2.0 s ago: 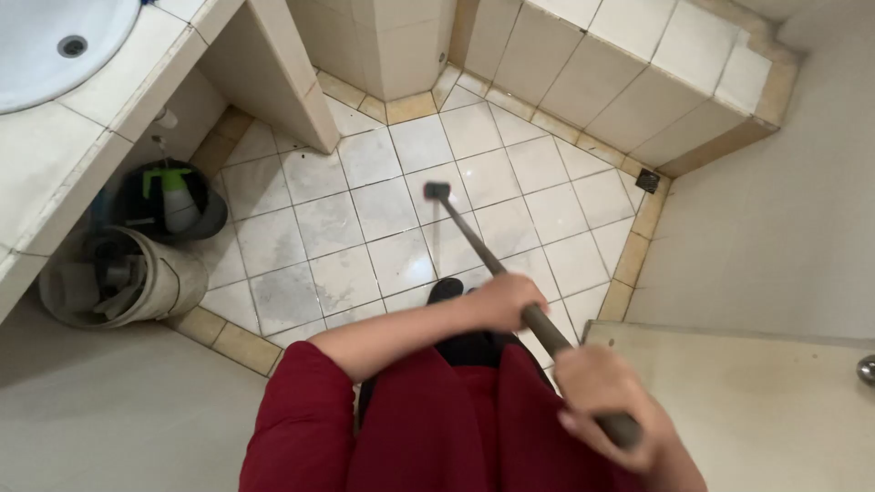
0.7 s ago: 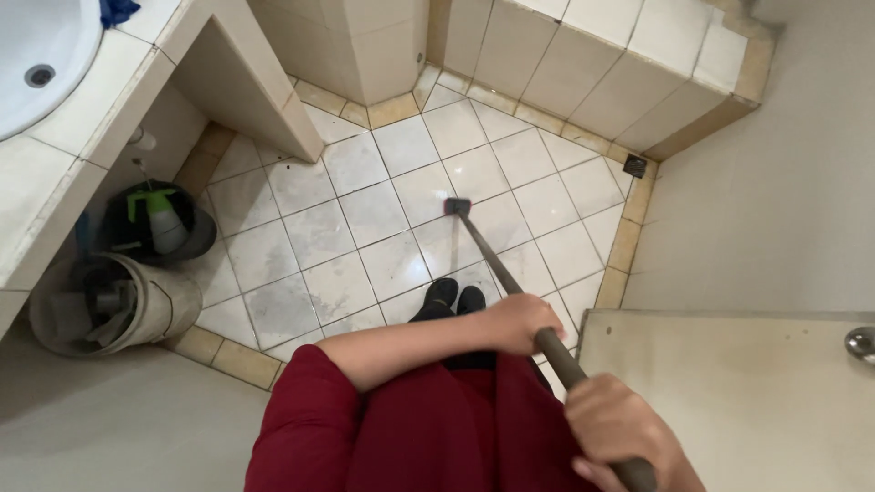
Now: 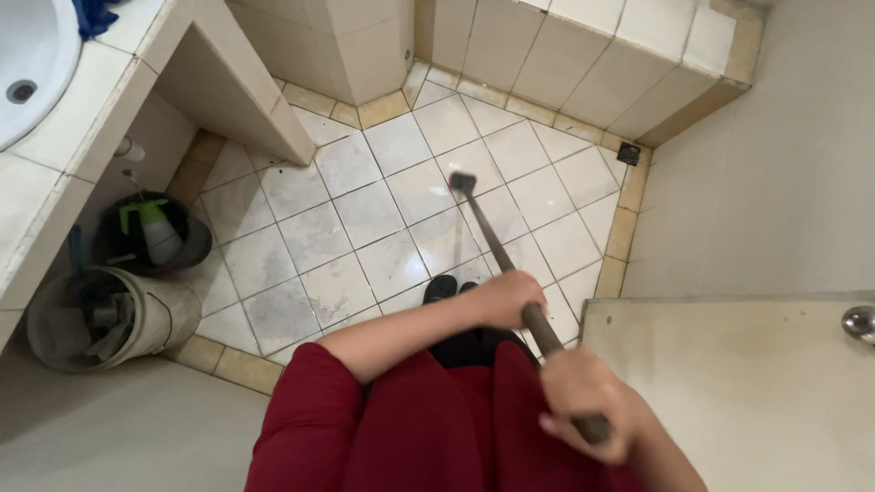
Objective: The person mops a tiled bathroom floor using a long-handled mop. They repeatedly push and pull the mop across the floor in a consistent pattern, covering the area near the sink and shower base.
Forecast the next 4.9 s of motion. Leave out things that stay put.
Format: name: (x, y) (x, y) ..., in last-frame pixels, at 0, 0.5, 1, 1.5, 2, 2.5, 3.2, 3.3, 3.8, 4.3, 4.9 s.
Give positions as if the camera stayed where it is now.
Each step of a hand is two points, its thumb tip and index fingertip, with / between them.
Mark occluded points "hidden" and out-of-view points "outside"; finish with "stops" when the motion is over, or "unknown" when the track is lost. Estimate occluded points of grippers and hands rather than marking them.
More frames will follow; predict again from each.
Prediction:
long-handled scrub mop: (505, 264) (503, 253) (503, 265) (485, 258) (486, 274) (474, 253) (473, 228) (477, 230) (522, 284) (510, 239) (535, 268)
left hand: (532, 318)/(542, 325) (529, 303)/(532, 311) (532, 317)/(541, 322) (511, 308)/(517, 313) (517, 328)/(522, 333) (502, 301)/(508, 306) (498, 271)/(492, 271) (504, 277)/(499, 276) (545, 339)/(553, 345) (537, 280)/(521, 285) (554, 317)/(559, 325)
right hand: (545, 417)/(582, 421) (526, 391)/(560, 393) (550, 420)/(578, 423) (529, 396)/(558, 402) (539, 428)/(577, 434) (508, 386)/(537, 394) (478, 341)/(506, 355) (483, 347)/(512, 361) (577, 445)/(625, 450) (502, 353)/(531, 365) (558, 401)/(586, 410)

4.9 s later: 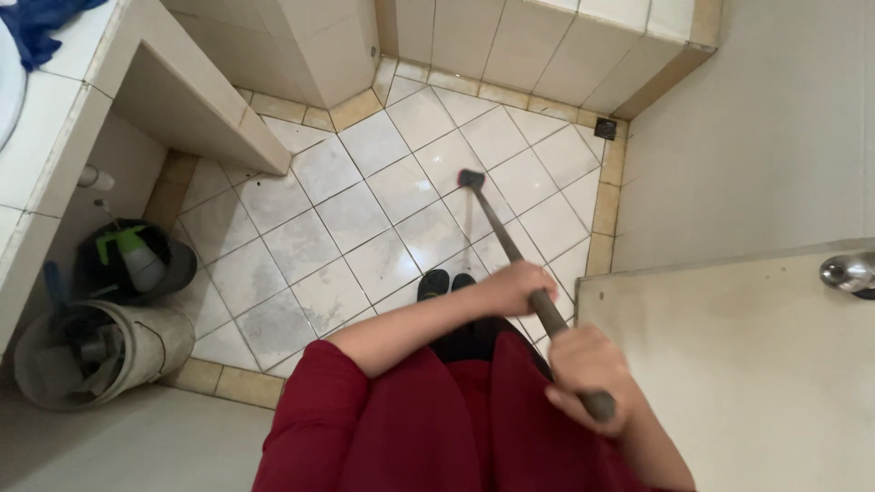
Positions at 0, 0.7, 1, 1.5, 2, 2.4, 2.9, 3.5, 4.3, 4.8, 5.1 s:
long-handled scrub mop: (515, 256) (532, 282) (526, 248) (528, 241) (525, 232) (512, 229) (490, 278) (481, 309) (447, 266) (481, 250) (470, 217)
left hand: (542, 301)/(548, 309) (565, 337)/(570, 339) (551, 301)/(555, 302) (551, 294)/(551, 299) (552, 273)/(542, 283) (539, 274)/(540, 281) (527, 322)/(537, 325) (551, 345)/(524, 357) (500, 314)/(475, 312) (509, 298)/(510, 303) (491, 260)/(477, 262)
right hand: (547, 387)/(576, 393) (580, 447)/(618, 461) (545, 374)/(571, 393) (541, 368)/(571, 379) (522, 338)/(543, 351) (531, 348)/(561, 357) (582, 433)/(611, 433) (616, 487)/(665, 460) (507, 423)/(538, 421) (520, 387)/(552, 389) (459, 325)/(489, 337)

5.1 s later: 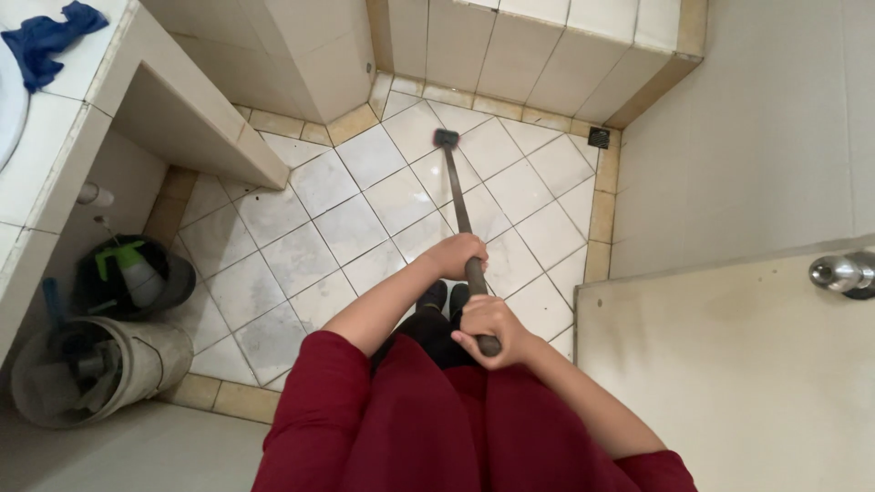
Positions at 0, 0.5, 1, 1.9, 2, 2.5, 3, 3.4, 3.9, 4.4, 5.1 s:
long-handled scrub mop: (465, 225) (498, 284) (492, 233) (517, 250) (516, 250) (506, 224) (510, 256) (491, 219) (492, 256) (455, 206) (474, 251)
left hand: (487, 268)/(473, 270) (538, 342)/(510, 342) (515, 273)/(491, 276) (546, 294)/(522, 291) (546, 294)/(523, 292) (525, 264)/(506, 265) (545, 301)/(520, 302) (514, 257)/(500, 262) (532, 299)/(519, 304) (479, 244)/(474, 251) (527, 288)/(505, 296)
right hand: (453, 332)/(484, 343) (520, 469)/(563, 450) (460, 347)/(498, 354) (526, 379)/(565, 381) (527, 375)/(563, 377) (485, 330)/(515, 337) (545, 396)/(582, 396) (484, 326)/(513, 334) (560, 399)/(590, 396) (452, 308)/(486, 313) (541, 390)/(566, 379)

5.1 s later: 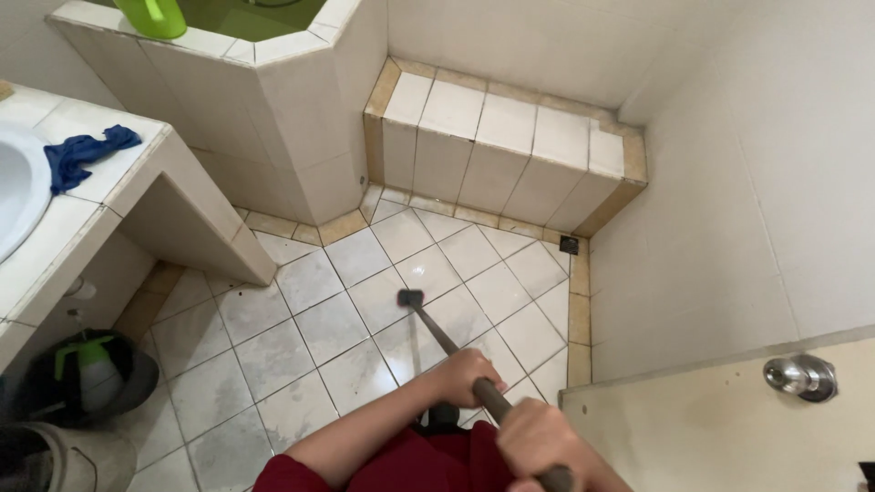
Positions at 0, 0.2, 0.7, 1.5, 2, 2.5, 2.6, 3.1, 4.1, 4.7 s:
long-handled scrub mop: (451, 348) (440, 325) (463, 355) (467, 321) (492, 356) (483, 318) (487, 331) (497, 350) (507, 365) (509, 336)
left hand: (504, 388)/(483, 396) (471, 364)/(470, 370) (507, 402)/(506, 410) (500, 352)/(484, 362) (548, 399)/(524, 408) (510, 351)/(491, 358) (518, 371)/(515, 378) (529, 389)/(516, 394) (549, 420)/(546, 422) (526, 378)/(516, 382)
right hand: (513, 488)/(540, 480) (457, 440)/(497, 438) (532, 433)/(552, 453) (461, 425)/(495, 434) (546, 484)/(577, 486) (466, 408)/(502, 419) (487, 434)/(523, 442) (520, 462)/(551, 466) outside (492, 442)/(527, 451)

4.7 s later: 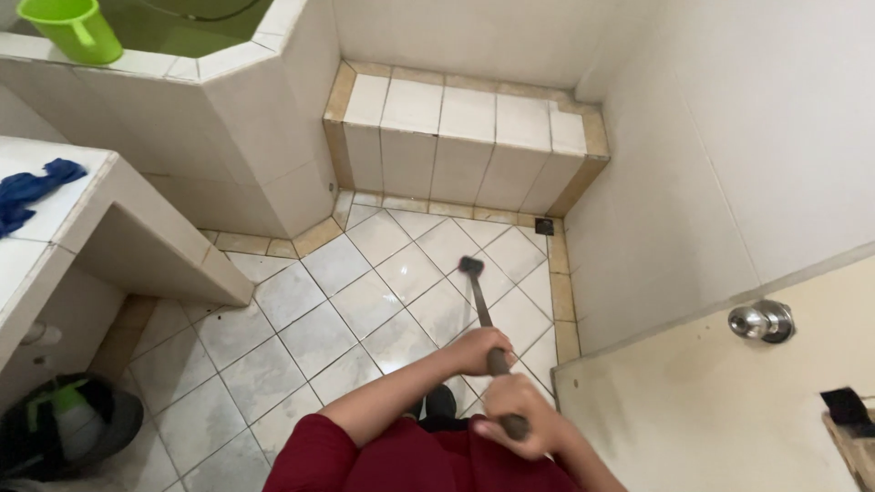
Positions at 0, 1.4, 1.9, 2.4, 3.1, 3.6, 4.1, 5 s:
long-handled scrub mop: (487, 323) (511, 348) (511, 324) (518, 353) (510, 315) (506, 310) (503, 312) (466, 299)
left hand: (511, 361)/(501, 367) (529, 402)/(527, 408) (536, 372)/(517, 374) (557, 414)/(537, 418) (532, 364)/(522, 363) (525, 356)/(518, 354) (543, 365)/(521, 362) (497, 340)/(482, 348)
right hand: (476, 427)/(512, 431) (521, 472)/(557, 480) (503, 429)/(534, 443) outside (499, 412)/(524, 427) (491, 394)/(509, 410) (513, 414)/(538, 425) (466, 398)/(495, 409)

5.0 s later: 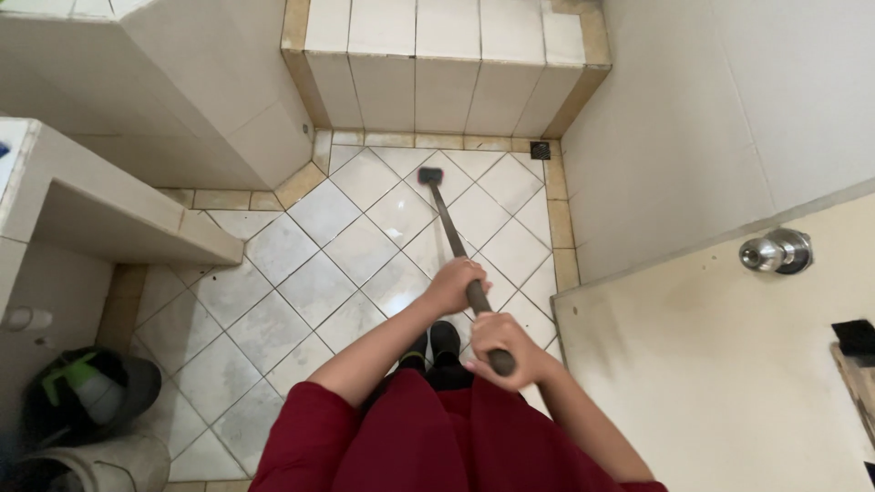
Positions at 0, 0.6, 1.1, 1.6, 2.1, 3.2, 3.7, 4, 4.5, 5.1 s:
long-handled scrub mop: (458, 250) (468, 273) (458, 272) (450, 275) (444, 271) (452, 280) (462, 283) (445, 267) (464, 333) (411, 285)
left hand: (494, 286)/(479, 294) (509, 310)/(498, 319) (495, 314)/(493, 320) (492, 319)/(486, 328) (484, 313)/(489, 321) (492, 318)/(494, 326) (505, 319)/(508, 326) (489, 296)/(481, 307) (536, 374)/(530, 377) (459, 319)/(461, 324)
right hand: (462, 362)/(494, 369) (497, 387)/(532, 394) (483, 389)/(516, 395) (477, 400)/(512, 402) (485, 386)/(520, 392) (496, 399)/(531, 403) (515, 402)/(550, 405) (477, 379)/(508, 383) (607, 455)/(639, 462) (465, 401)/(503, 396)

